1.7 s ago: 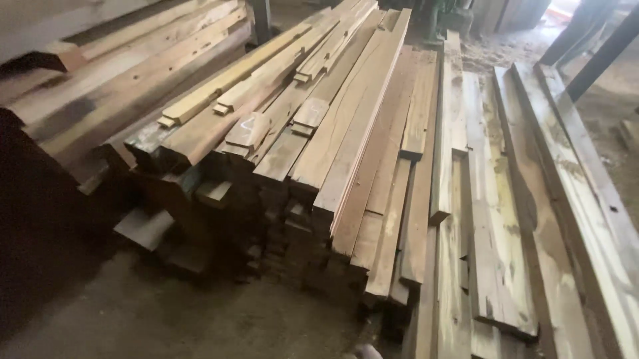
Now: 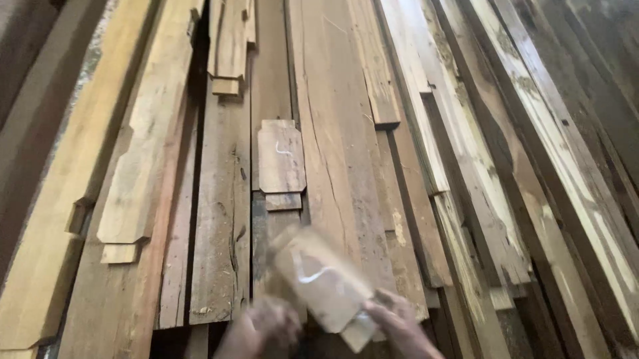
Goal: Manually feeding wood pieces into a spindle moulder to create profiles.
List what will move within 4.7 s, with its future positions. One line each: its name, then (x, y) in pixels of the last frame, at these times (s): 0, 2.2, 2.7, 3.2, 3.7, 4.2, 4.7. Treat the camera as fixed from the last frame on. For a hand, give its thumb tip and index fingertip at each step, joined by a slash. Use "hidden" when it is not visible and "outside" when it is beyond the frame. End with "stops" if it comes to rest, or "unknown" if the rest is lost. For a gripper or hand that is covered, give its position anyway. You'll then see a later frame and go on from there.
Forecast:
chalk-marked wooden block with tenons: (321, 284) hidden outside outside outside outside outside
chalk-marked wooden block with tenons: (281, 162) outside outside outside stops

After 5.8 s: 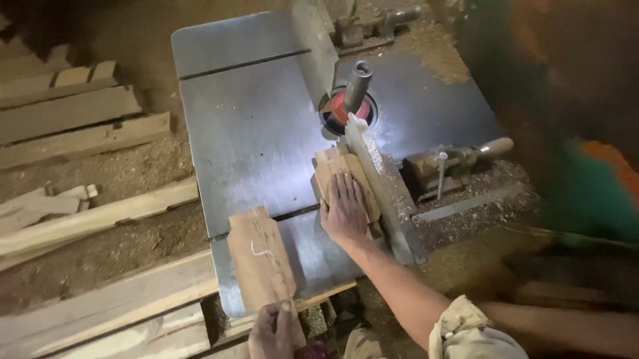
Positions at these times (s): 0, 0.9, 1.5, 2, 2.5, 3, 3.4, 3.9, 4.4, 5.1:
chalk-marked wooden block with tenons: (345, 191) (341, 178) (342, 166) (340, 160) (340, 155) (340, 152) (340, 150) (339, 147) (338, 145) (337, 141)
left hand: (284, 306)/(287, 309) (324, 169)/(308, 157) (320, 153)/(309, 155) (320, 147)/(309, 150) (319, 143)/(309, 147) (320, 139)/(310, 143) (320, 138)/(309, 140) (319, 134)/(309, 137) (317, 132)/(307, 136) (317, 128)/(307, 132)
right hand: (322, 199)/(333, 173) (323, 189)/(332, 162) (325, 173)/(332, 149) (322, 171)/(330, 145) (321, 167)/(329, 140) (323, 165)/(328, 136) (322, 162)/(328, 135) (320, 160)/(327, 131) (320, 158)/(326, 130) (320, 154)/(325, 125)

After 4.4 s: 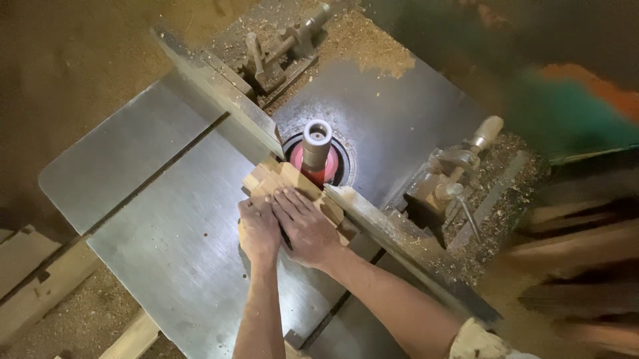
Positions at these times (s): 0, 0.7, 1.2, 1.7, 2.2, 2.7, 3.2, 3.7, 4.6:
chalk-marked wooden block with tenons: (296, 203) (292, 200) (288, 197) (285, 196) (279, 192) (273, 185) (266, 173) (231, 139) (203, 274)
left hand: (265, 197)/(255, 204) (263, 193)/(252, 200) (259, 192)/(249, 198) (255, 188)/(246, 194) (251, 184)/(238, 189) (245, 176)/(234, 183) (235, 165)/(226, 172) (202, 173)/(188, 168) (246, 278)/(179, 276)
right hand: (282, 231)/(274, 197) (279, 227)/(270, 192) (276, 224)/(269, 191) (273, 221)/(264, 187) (266, 219)/(258, 184) (260, 209)/(253, 175) (250, 198)/(242, 163) (211, 164)/(204, 132) (257, 331)/(256, 305)

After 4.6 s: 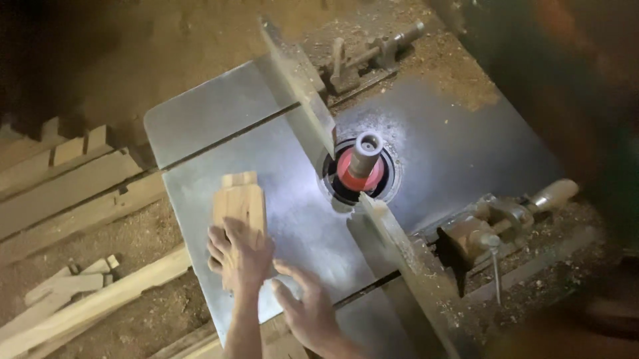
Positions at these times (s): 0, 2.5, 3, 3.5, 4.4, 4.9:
chalk-marked wooden block with tenons: (241, 227) hidden hidden (356, 326) (343, 342) (343, 342)
long metal wrench: hidden hidden hidden hidden (316, 95) (276, 107)

